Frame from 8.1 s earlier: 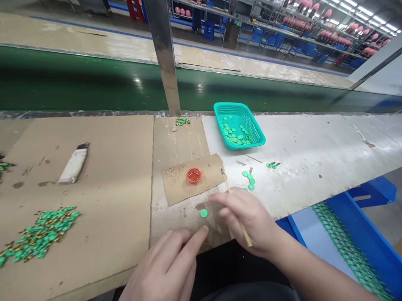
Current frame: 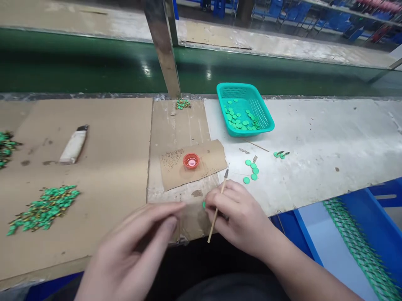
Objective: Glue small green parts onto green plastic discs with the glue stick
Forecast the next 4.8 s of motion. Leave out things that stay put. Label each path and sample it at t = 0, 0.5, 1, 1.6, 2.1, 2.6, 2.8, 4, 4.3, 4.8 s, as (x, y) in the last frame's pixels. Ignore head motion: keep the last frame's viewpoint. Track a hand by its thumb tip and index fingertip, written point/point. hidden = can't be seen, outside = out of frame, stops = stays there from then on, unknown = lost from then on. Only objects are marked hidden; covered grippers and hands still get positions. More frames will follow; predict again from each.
wooden glue stick with metal tip: (218, 207) (224, 246) (241, 224) (245, 206) (248, 186) (252, 187) (253, 188) (254, 189) (240, 185) (222, 186)
small green and brass part: hidden (193, 230) (191, 215) (200, 204) (204, 202) (206, 201) (206, 202) (209, 200) stops
left hand: (172, 220)/(179, 207) (192, 240)/(184, 228) (194, 216)/(186, 214) (198, 204)/(197, 203) (200, 205)/(202, 204) (202, 204)/(204, 205) (202, 206)/(205, 206) (205, 203)/(206, 203) (205, 204)/(207, 201) (205, 204)/(208, 205)
right hand: (213, 205)/(208, 213) (200, 233)/(199, 241) (230, 218)/(219, 211) (246, 202)/(229, 177) (234, 194)/(238, 189) (235, 197)/(238, 195) (236, 196)/(237, 193) (243, 201)/(237, 204) (235, 202)/(227, 203) (224, 205)/(218, 212)

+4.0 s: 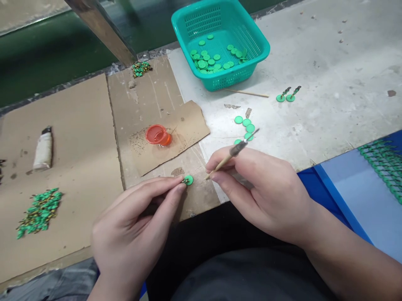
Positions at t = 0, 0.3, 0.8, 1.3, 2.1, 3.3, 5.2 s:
wooden glue stick with metal tip: (231, 155) (207, 152) (184, 159) (193, 146) (181, 152) (241, 172) hidden
green plastic disc: (188, 180) (188, 180) (188, 180) (188, 180) (188, 180) (167, 221) (272, 106)
small green and brass part: (185, 180) (186, 179) (186, 180) (187, 181) (186, 182) (153, 216) (276, 100)
left hand: (178, 185)/(181, 183) (179, 186)/(182, 181) (179, 185)/(183, 185) (178, 188)/(183, 183) (175, 189)/(185, 183) (145, 212)/(151, 209) unknown
right hand: (216, 174)/(206, 180) (199, 178)/(188, 182) (190, 184)/(182, 195) (190, 172)/(186, 181) (186, 177)/(179, 183) (224, 184)/(223, 192) unknown

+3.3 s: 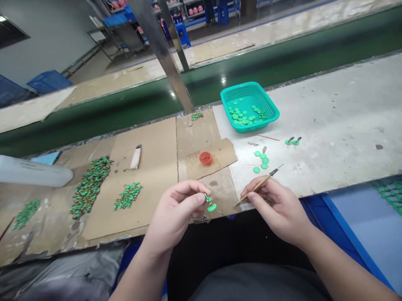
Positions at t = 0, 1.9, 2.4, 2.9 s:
wooden glue stick with metal tip: (259, 185) hidden (269, 173) (230, 185)
green plastic disc: (212, 207) (282, 145) stops
small green and brass part: (209, 200) (285, 142) stops

